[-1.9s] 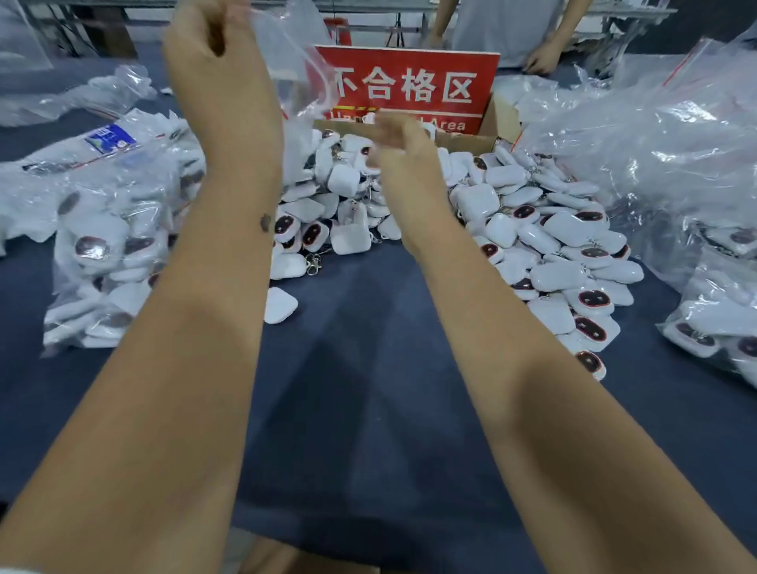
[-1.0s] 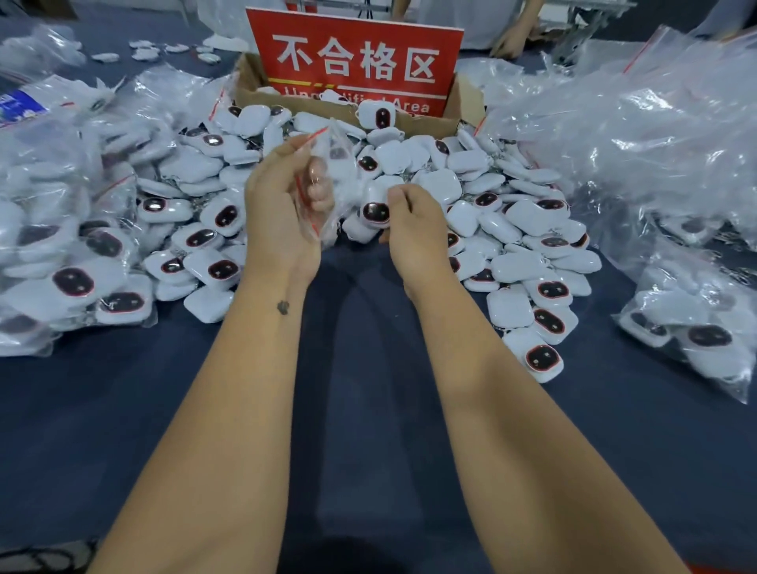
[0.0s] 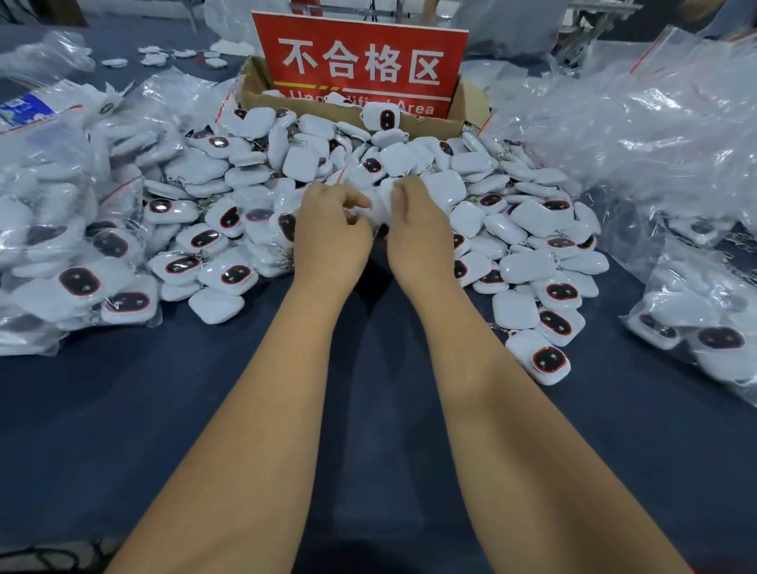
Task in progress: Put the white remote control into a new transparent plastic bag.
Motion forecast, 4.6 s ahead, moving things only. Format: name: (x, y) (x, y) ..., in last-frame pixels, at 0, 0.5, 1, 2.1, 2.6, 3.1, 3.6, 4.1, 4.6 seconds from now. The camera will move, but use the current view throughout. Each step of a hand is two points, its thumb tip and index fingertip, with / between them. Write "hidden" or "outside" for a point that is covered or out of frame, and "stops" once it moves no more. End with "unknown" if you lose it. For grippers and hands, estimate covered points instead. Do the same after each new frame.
transparent zip bag with red strip: (278, 219) (253, 221) (249, 220) (277, 223) (278, 221) (278, 222) (277, 222) (268, 222) (269, 224)
white remote control fob: (397, 194) (397, 194) (385, 198) (373, 199) (375, 204) (374, 205) (399, 188) (376, 185) (341, 214)
left hand: (358, 219)/(370, 203) (316, 198)/(314, 156) (320, 194)/(332, 162) (360, 193)/(370, 187) (364, 198)/(383, 197) (365, 196)/(373, 192) (356, 195)/(368, 176) (349, 177)/(351, 158) (311, 185)/(323, 166)
right hand: (397, 191)/(387, 203) (456, 185)/(470, 140) (397, 200)/(381, 187) (360, 212)/(357, 221) (377, 201)/(366, 216) (376, 202)/(363, 215) (399, 185)/(393, 193) (372, 195)/(376, 189) (418, 214)/(402, 178)

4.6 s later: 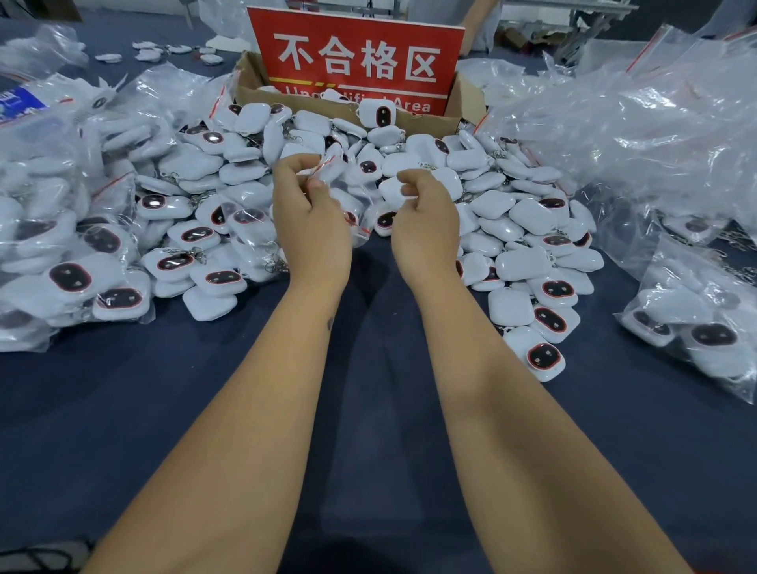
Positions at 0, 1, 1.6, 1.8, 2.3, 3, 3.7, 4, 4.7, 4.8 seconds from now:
transparent zip bag with red strip: (263, 220) (259, 220) (265, 219) (273, 220) (270, 220) (276, 219) stops
white remote control fob: (396, 192) (398, 169) (407, 190) (411, 180) (402, 159) (375, 183) (377, 194) stops
left hand: (306, 181)/(318, 161) (314, 194)/(324, 170) (327, 200)/(333, 160) (338, 200)/(359, 173) (338, 197)/(354, 170) (361, 196)/(377, 183) (371, 190)/(384, 191) (371, 190)/(385, 190) (371, 189)/(383, 189) (370, 189)/(382, 184)
right hand: (414, 210)/(398, 175) (417, 162)/(401, 175) (385, 191)/(401, 180) (389, 182)/(403, 171) (395, 180)/(392, 178) (371, 203)/(371, 164) (383, 201)/(369, 177) (379, 194)/(365, 182) stops

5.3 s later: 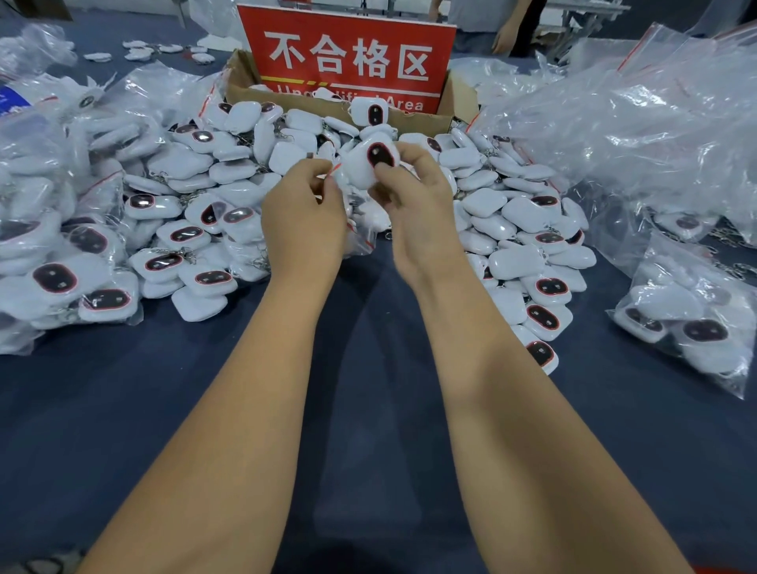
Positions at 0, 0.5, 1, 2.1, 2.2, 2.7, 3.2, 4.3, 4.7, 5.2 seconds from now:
transparent zip bag with red strip: (253, 220) (243, 219) (252, 231) (272, 226) (272, 227) (265, 226) stops
white remote control fob: (369, 161) (337, 171) hidden hidden hidden hidden hidden hidden hidden hidden
white remote control fob: hidden hidden hidden (380, 191) (383, 191) (374, 186) (373, 189) (370, 194) (370, 194) (361, 173)
left hand: (326, 174)/(329, 156) (321, 151)/(326, 132) (306, 154)/(323, 138) (359, 203)/(378, 198) (360, 205)/(372, 191) (346, 189)/(364, 178) (357, 187)/(368, 176) (362, 187)/(366, 187) (359, 188)/(362, 198) (349, 173)/(341, 169)
right hand: (375, 167)/(381, 157) (332, 196)/(343, 230) (343, 180)/(326, 192) (371, 198)/(361, 194) (376, 208)/(370, 191) (368, 212)/(371, 181) (367, 210)/(370, 182) (373, 202)/(358, 182) (371, 201)/(356, 180) (378, 205)/(370, 184)

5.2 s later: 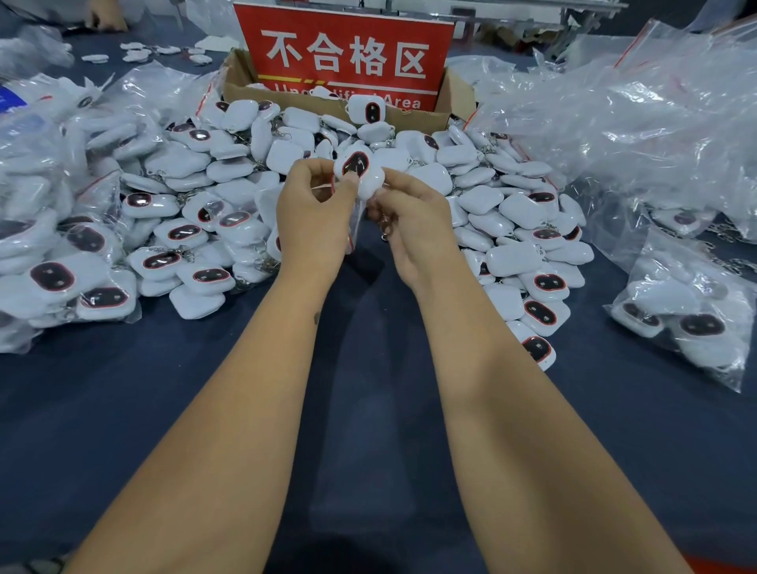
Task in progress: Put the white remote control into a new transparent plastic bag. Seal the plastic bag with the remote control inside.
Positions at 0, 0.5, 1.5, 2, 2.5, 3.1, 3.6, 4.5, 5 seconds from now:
transparent zip bag with red strip: (263, 222) (264, 221) (349, 189) (379, 262) (360, 200) (359, 238) stops
white remote control fob: (358, 170) (405, 148) hidden hidden hidden hidden hidden hidden hidden
left hand: (346, 171)/(338, 166) (360, 191)/(348, 157) (295, 157)/(310, 144) (381, 185)/(400, 238) (318, 165)/(326, 175) (327, 180)/(339, 159) (303, 164)/(315, 162) (299, 172)/(300, 173) (310, 172)/(313, 178)
right hand: (375, 202)/(368, 182) (384, 165)/(389, 158) (382, 168)/(409, 149) unknown

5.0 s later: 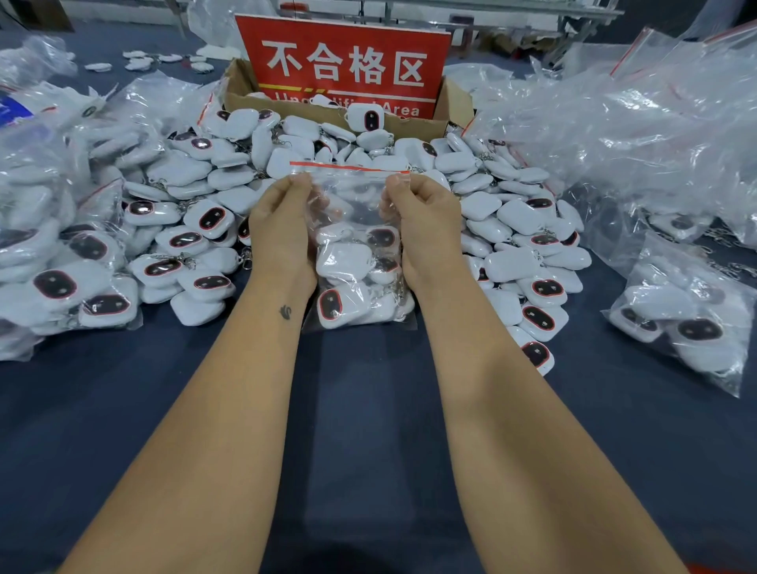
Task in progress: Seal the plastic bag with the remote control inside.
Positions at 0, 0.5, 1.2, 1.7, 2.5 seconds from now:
left hand: (310, 180)/(313, 185) (317, 180)/(320, 187) (329, 178)/(334, 185) (341, 184)/(341, 190) (327, 172)/(349, 187)
right hand: (390, 187)/(386, 190) (382, 188)/(378, 190) (370, 195)/(371, 191) (360, 195)/(363, 190) (356, 188)/(360, 189)

